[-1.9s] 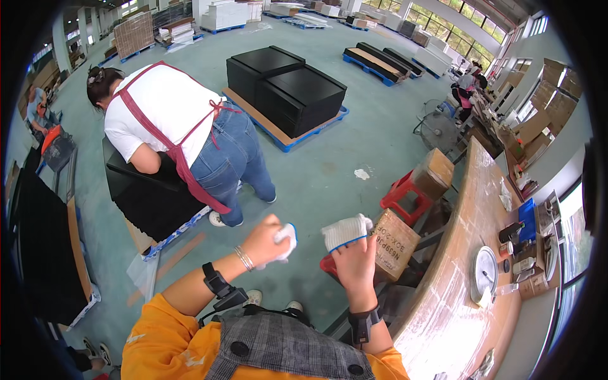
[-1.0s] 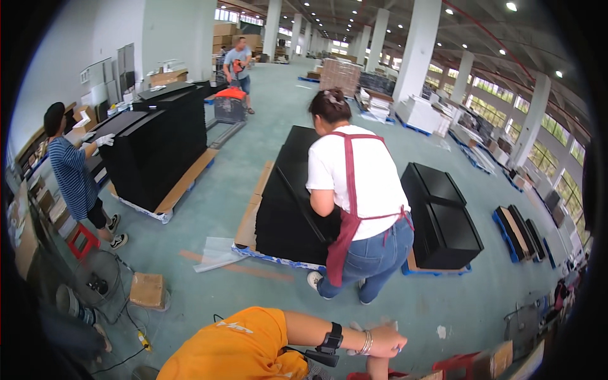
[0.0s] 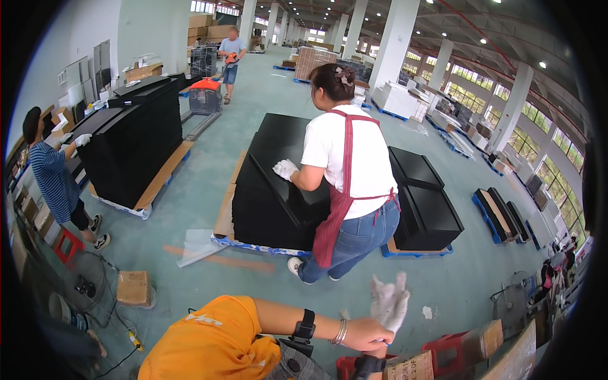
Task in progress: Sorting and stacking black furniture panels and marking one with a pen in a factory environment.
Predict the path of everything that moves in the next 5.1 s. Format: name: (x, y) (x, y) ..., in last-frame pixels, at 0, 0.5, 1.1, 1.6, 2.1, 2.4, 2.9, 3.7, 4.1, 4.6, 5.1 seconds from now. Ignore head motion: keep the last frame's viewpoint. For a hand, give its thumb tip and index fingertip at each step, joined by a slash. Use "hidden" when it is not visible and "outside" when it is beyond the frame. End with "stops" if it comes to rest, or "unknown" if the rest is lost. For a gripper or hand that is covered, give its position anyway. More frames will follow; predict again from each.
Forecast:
left hand: (383, 346)/(383, 342) (372, 350)/(373, 348) (362, 351)/(366, 350) (385, 318)/(385, 321) (384, 305)/(385, 307) (375, 278)/(375, 279) (371, 293)/(377, 289) (374, 294)/(370, 297) (407, 357)/(411, 347) (451, 351)/(455, 348) (485, 311)/(478, 327)
right hand: (410, 297)/(400, 275) (417, 307)/(403, 290) (414, 321)/(409, 302) (438, 326)/(419, 328) (382, 339)/(375, 329) (386, 346)/(370, 337) (371, 346)/(391, 337) (365, 346)/(356, 350) (391, 343)/(390, 344) (448, 340)/(446, 344) (470, 304)/(469, 311)

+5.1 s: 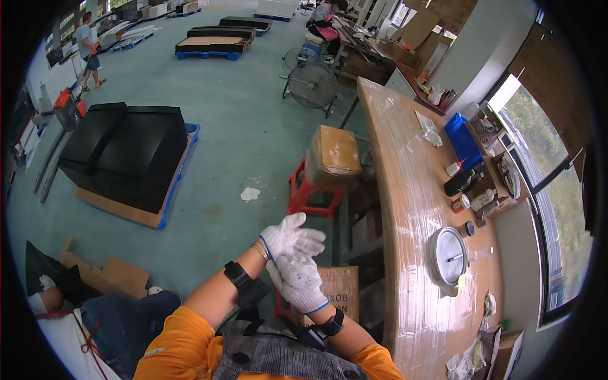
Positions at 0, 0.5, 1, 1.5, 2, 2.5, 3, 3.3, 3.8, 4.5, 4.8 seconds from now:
white marker pen: (455, 257) (455, 257) (455, 257) (449, 259) (426, 253) (391, 242) (333, 223) (284, 180) (182, 156) (132, 152) (86, 182)
left hand: (304, 218)/(321, 239) (265, 177)/(295, 170) (326, 197)/(346, 199) (302, 241)/(309, 255) (271, 276)/(281, 287) (194, 284)/(210, 291) (134, 304)/(153, 306) (120, 264)/(135, 263) (97, 230)/(104, 229) (84, 266)/(91, 262) (86, 254)/(94, 246)
right hand: (272, 266)/(282, 266) (277, 243)/(277, 242) (297, 278)/(302, 273) (451, 252)/(462, 257) (451, 250)/(458, 249) (406, 255)/(412, 242) (337, 226)/(334, 208) (287, 184)/(286, 186) (191, 158)/(196, 162) (140, 152)/(137, 153) (92, 180)/(96, 179)

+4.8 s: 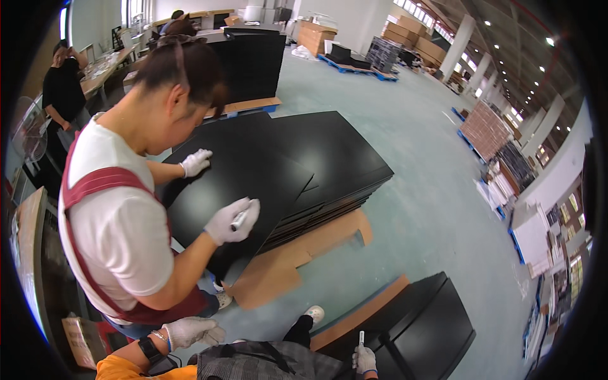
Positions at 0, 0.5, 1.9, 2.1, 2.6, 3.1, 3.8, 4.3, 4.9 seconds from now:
white marker pen: (361, 340) (424, 295) hidden (426, 150) (392, 133) (355, 117) (337, 120) (318, 118) (310, 114)
black furniture panel: (331, 152) (331, 152) (331, 152) (331, 152) (331, 152) (331, 152) (331, 152) (341, 139) (334, 142)
left hand: (214, 323)/(222, 335) (337, 255)/(336, 268) (375, 164)/(359, 166) (358, 163)/(345, 171) (372, 181)/(370, 190) (390, 187)/(389, 193) (382, 194)/(380, 201) (374, 186)/(376, 199) (371, 188)/(378, 199)
right hand: (361, 346)/(356, 351) (415, 311)/(412, 317) (435, 175)/(435, 181) (426, 159)/(425, 164) (396, 142)/(396, 145) (352, 125)/(356, 126) (336, 128)/(339, 130) (319, 123)/(320, 125) (312, 120)/(304, 118)

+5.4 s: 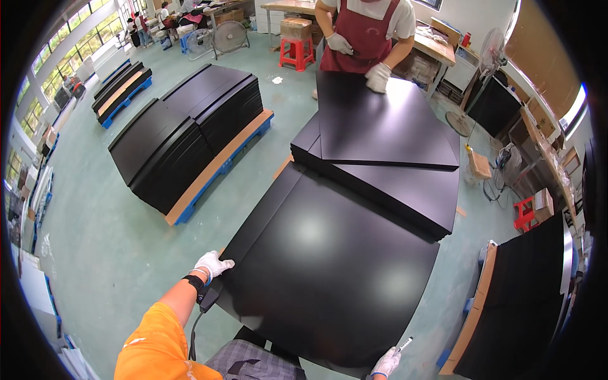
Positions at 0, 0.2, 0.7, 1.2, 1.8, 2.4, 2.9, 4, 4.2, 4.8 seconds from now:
white marker pen: (405, 346) (411, 346) (405, 360) (399, 327) (342, 220) (336, 185) stops
black furniture panel: (323, 268) (328, 268) (329, 275) (329, 276) (323, 282) stops
left hand: (233, 264)/(216, 259) (235, 278)/(217, 272) (229, 293)/(213, 284) (260, 272)/(252, 252) (272, 268)/(267, 247) (271, 273)/(266, 252) (267, 271)/(262, 251) (253, 261)/(256, 240) (250, 257)/(253, 237) (249, 244)/(250, 227)
right hand: (394, 348)/(393, 351) (402, 348)/(401, 352) (397, 362)/(394, 365) (392, 329)/(396, 327) (348, 231)/(353, 220) (299, 203)/(309, 190) (356, 237)/(372, 224) (420, 280)/(436, 279) (391, 331)/(411, 329) outside

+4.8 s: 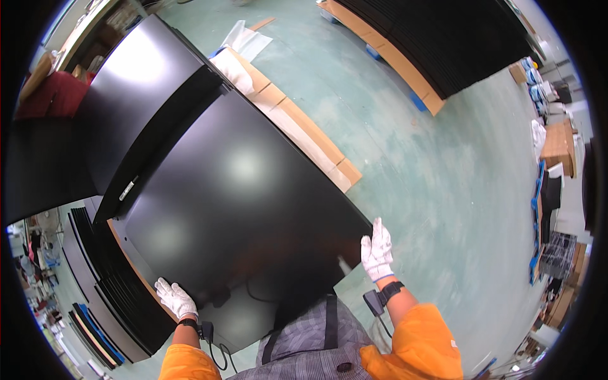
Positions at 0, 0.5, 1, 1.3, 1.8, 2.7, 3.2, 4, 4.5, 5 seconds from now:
left hand: (173, 285)/(159, 279) (205, 283)/(189, 273) (314, 276)/(302, 260) (354, 280)/(349, 266) (227, 313)/(210, 318) (214, 290)/(193, 287) (215, 292)/(197, 286) (213, 293)/(190, 290) (208, 292)/(188, 291) (295, 293)/(275, 284)
right hand: (364, 239)/(377, 219) (383, 279)/(386, 277) (386, 238)/(389, 225) (352, 223)/(349, 208) (286, 232)/(279, 208) (168, 257)/(156, 240) (170, 206)/(168, 181) (164, 196)/(158, 174) (257, 151)/(259, 124) (226, 280)/(209, 266)

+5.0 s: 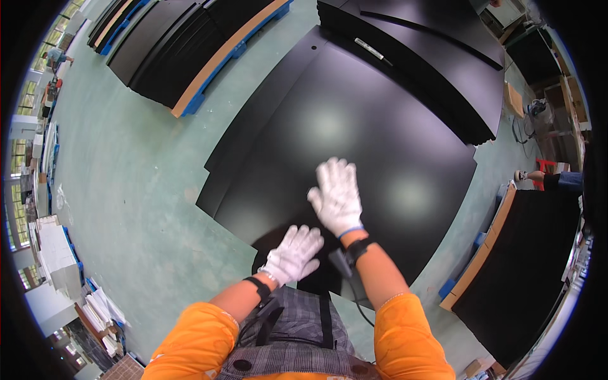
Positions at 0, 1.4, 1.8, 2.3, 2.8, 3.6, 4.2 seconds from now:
black furniture panel: (342, 171) (342, 171) (337, 172) (347, 181) (374, 198) (419, 202) (253, 204)
left hand: (316, 263)/(319, 241) (323, 273)/(328, 264) (239, 187)/(216, 169) (258, 197)/(240, 178) (281, 222)/(260, 198) (277, 233)/(284, 206) unknown
right hand: (315, 191)/(325, 169) (424, 282)/(422, 279) (428, 250)/(422, 251) (424, 260)/(417, 260) (455, 279)/(445, 275) unknown

